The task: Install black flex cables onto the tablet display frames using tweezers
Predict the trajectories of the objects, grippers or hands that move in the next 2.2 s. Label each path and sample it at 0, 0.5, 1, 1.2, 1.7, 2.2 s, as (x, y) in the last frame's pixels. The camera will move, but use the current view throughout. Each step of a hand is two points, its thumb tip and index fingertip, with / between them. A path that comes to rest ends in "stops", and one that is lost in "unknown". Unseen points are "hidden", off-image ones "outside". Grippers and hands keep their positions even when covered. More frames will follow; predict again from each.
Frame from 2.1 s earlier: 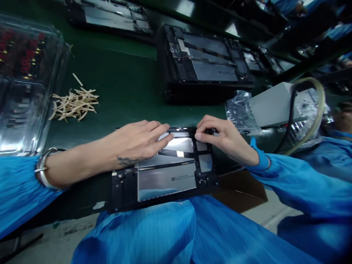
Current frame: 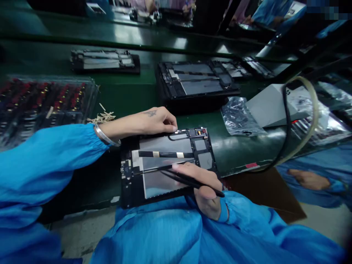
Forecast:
black tablet display frame: (168, 165) (164, 168) (285, 95) (230, 110) (202, 137) hidden
black tweezers: (193, 182) (195, 177) (283, 166) (274, 145) (247, 145) (324, 181)
left hand: (177, 130)/(175, 134) (178, 132)/(176, 134) (175, 101)/(172, 119) (184, 131)/(165, 135) (178, 117)/(159, 144) (178, 119)/(168, 115)
right hand: (205, 193)/(170, 167) (179, 189)/(165, 179) (243, 144)/(249, 128) (250, 128)/(252, 114) (228, 134)/(218, 123) (240, 144)/(261, 110)

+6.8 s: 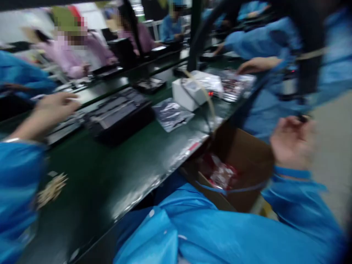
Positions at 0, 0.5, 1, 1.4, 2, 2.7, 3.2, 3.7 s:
black tablet display frame: (117, 110) (118, 110) (117, 112) (113, 113) (107, 181) (107, 192) stops
black tweezers: (303, 119) (187, 121) (142, 87) (141, 90) (110, 127) (104, 148) (106, 149) (108, 148)
right hand: (306, 118)/(301, 126) (191, 117)/(189, 120) (139, 80)/(138, 86) (135, 85)/(139, 90) (107, 124)/(108, 127) (97, 156)/(104, 156) (101, 158)/(104, 159) (102, 157)/(106, 157)

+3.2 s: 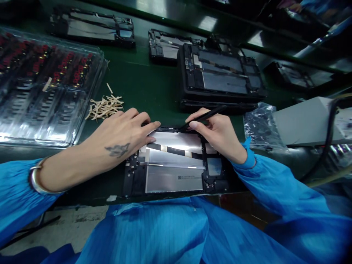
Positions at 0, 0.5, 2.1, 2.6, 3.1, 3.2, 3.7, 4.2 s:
black tweezers: (202, 117) (203, 117) hidden (183, 121) (189, 119) (188, 122) stops
black flex cable: hidden hidden hidden (166, 121) (168, 120) (171, 131) (170, 130) (166, 121)
beige adhesive backing strip: hidden hidden hidden hidden (167, 103) (171, 108) (123, 90) hidden
left hand: (153, 139)/(159, 130) (151, 136)/(156, 125) (24, 52)/(30, 49) (164, 150)/(169, 144) (166, 129)/(167, 124) (163, 124)/(162, 122) (120, 100)/(119, 104) (166, 113)/(169, 114)

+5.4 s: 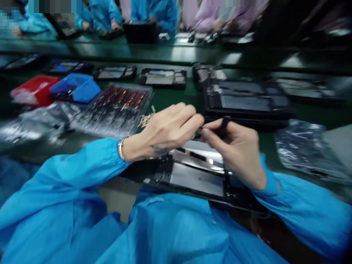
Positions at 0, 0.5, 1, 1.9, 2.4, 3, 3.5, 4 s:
black tweezers: (223, 126) (222, 127) (221, 128) (216, 137) (231, 145) (232, 146) (232, 146) (234, 144)
black flex cable: (199, 133) (191, 142) (184, 150) (191, 121) (207, 143) (210, 146) stops
left hand: (192, 122)/(191, 125) (124, 183)/(129, 181) (140, 174)/(149, 167) (197, 130)/(198, 136) (183, 134)/(187, 133) (192, 146)/(197, 143) (193, 148)/(197, 147) (193, 145)/(200, 145)

